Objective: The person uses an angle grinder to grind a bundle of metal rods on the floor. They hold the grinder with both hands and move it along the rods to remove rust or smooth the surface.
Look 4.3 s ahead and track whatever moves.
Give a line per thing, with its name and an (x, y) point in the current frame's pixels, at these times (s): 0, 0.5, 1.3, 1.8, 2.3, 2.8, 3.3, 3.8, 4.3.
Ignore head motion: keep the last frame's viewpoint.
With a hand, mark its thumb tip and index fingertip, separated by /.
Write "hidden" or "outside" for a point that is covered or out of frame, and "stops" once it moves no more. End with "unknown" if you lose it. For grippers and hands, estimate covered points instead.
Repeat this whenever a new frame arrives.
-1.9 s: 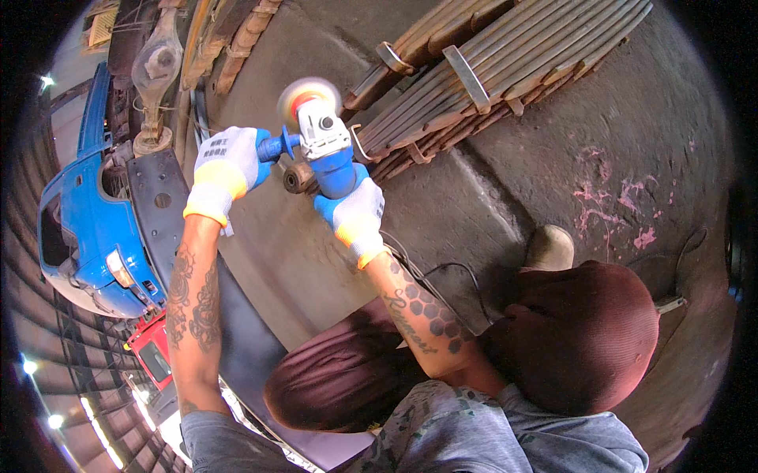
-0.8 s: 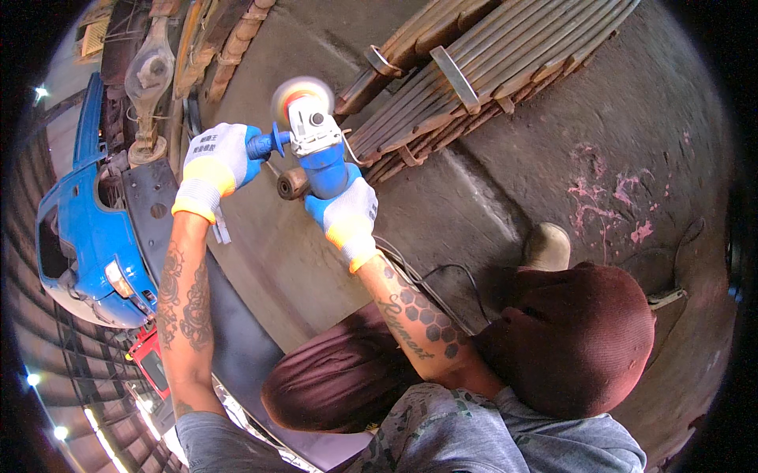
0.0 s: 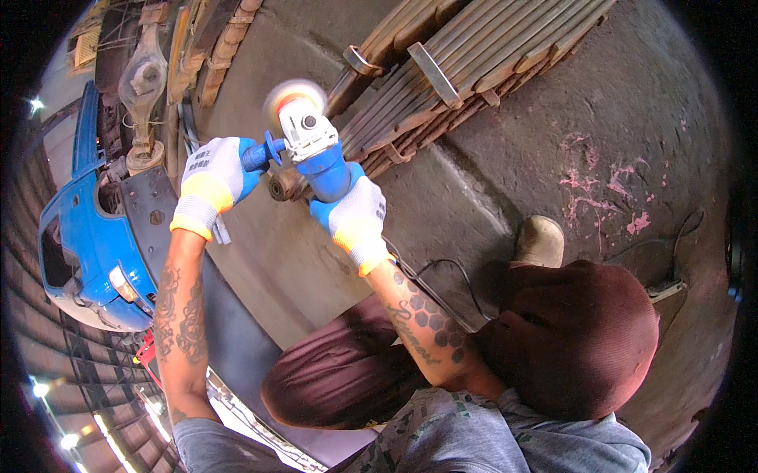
blue angle grinder with wire cup brush: (315, 149) (313, 146) (340, 128) (340, 103) (372, 101) (377, 105) (385, 109) (384, 99) (392, 96)
left hand: (256, 166)/(248, 163) (260, 165)/(252, 162) (246, 127)/(246, 125) (248, 91)/(250, 88) (277, 67)/(281, 59) (286, 61)/(283, 63) (292, 64)/(288, 66) (288, 60)/(289, 57) (296, 50)/(293, 53)
right hand: (316, 200)/(336, 175) (318, 197)/(339, 171) (308, 171)/(334, 150) (309, 146)/(338, 131) (328, 140)/(357, 126) (326, 143)/(357, 125) (328, 141)/(359, 123) (329, 144)/(359, 118) (329, 136)/(363, 111)

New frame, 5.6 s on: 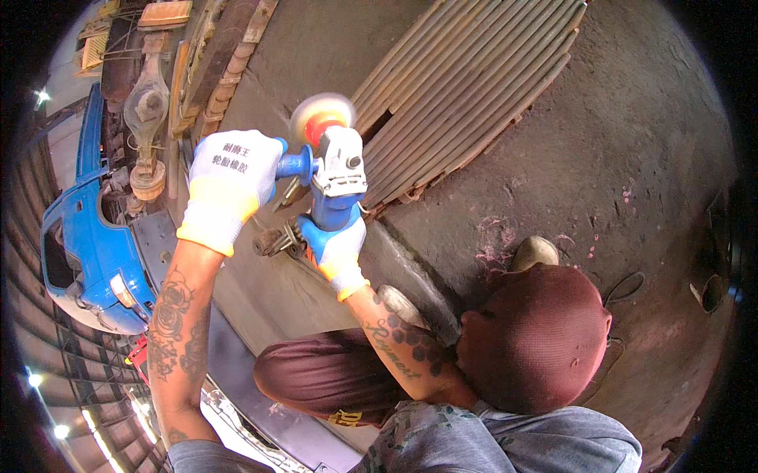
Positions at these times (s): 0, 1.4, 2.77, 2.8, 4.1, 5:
blue angle grinder with wire cup brush: (340, 187) (398, 124) (363, 144) (363, 143) (410, 104) (432, 72)
left hand: (260, 166)/(264, 159) (319, 60)/(324, 58) (286, 117)/(288, 110) (285, 117)/(287, 110) (332, 40)/(332, 41) (365, 2)/(359, 2)
right hand: (302, 214)/(325, 196) (339, 148)/(367, 136) (321, 182)/(350, 170) (321, 182)/(350, 170) (349, 133)/(376, 123) (367, 108)/(386, 101)

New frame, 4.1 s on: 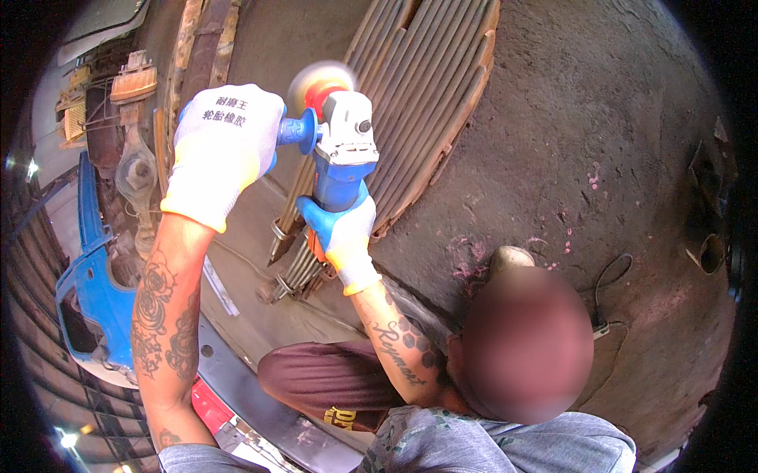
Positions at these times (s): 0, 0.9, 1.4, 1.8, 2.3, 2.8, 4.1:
blue angle grinder with wire cup brush: (345, 161) (354, 126) (346, 124) (366, 121) (333, 175) (341, 161) (321, 164)
left hand: (257, 131)/(259, 130) (270, 90)/(268, 89) (300, 54)/(294, 53) (306, 65)/(305, 60) (254, 160)/(253, 157) (280, 190)/(279, 187) (292, 224)/(278, 227)
right hand: (302, 198)/(326, 181) (309, 173)/(327, 160) (322, 155)/(341, 139) (325, 163)/(344, 143) (304, 219)/(325, 200) (355, 218)/(376, 188) (366, 208)/(371, 178)

